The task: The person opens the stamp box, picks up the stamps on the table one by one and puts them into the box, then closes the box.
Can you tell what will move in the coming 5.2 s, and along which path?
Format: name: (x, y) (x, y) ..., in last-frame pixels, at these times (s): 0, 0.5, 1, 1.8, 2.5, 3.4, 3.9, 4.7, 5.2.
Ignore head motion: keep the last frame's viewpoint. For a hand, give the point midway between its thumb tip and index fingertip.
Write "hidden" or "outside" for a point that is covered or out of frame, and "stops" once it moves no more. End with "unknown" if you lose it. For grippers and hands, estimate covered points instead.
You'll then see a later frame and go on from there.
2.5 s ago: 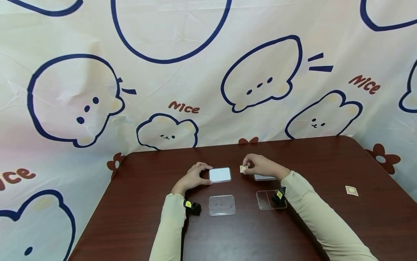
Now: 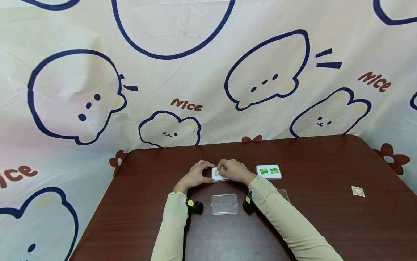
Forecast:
small yellow stamp: (358, 191) (358, 191) (358, 191) hidden hidden (357, 190) (359, 192) (357, 191) (330, 179)
right hand: (213, 172) (216, 170) (236, 167) (290, 167) (330, 179) (345, 188) (348, 191) (348, 190) (322, 179)

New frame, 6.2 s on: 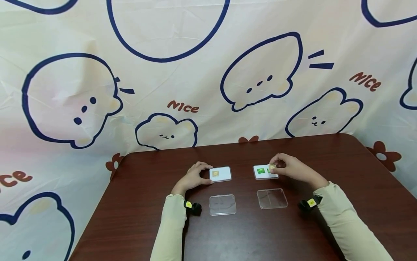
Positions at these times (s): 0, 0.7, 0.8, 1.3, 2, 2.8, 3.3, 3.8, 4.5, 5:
small yellow stamp: (272, 168) (241, 170) (237, 171) (230, 171) (226, 172) stops
clear plastic box lid: (222, 204) (222, 204) (222, 204) (222, 204) (222, 204) (222, 204) (222, 204) (223, 205) (224, 200) (221, 179)
right hand: (266, 168) (235, 170) (231, 171) (223, 171) (218, 173) (221, 172) (224, 195) (226, 204) (227, 198) (225, 179)

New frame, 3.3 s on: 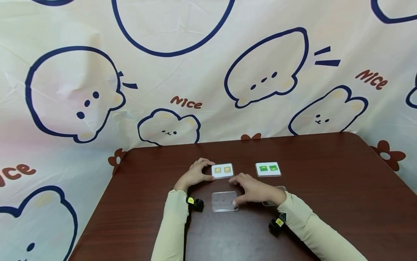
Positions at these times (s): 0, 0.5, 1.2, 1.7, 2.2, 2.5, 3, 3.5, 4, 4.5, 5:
clear plastic box lid: (225, 202) (225, 202) (226, 197) (224, 176) (222, 171) stops
clear plastic box lid: (273, 198) (273, 198) (273, 198) (273, 198) (273, 198) (273, 198) (273, 198) (273, 198) (273, 198) (273, 198) (284, 195)
left hand: (211, 171) (211, 171) (211, 171) (211, 171) (211, 172) (211, 171) (211, 172) (211, 172) (216, 163) (248, 162) (258, 168)
right hand: (227, 192) (228, 201) (230, 195) (227, 176) (226, 170) (225, 169) (224, 169) (224, 169) (236, 165) (269, 188) (275, 194)

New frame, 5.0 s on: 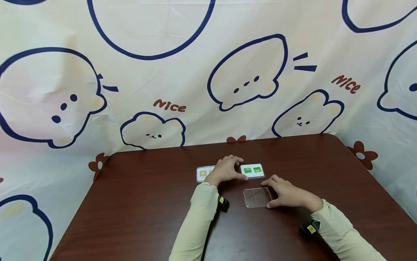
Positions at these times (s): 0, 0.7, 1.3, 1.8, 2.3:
clear plastic box lid: (257, 197) (258, 193) (258, 173) (254, 170) (253, 168)
right hand: (259, 195) (259, 191) (258, 173) (254, 170) (254, 169)

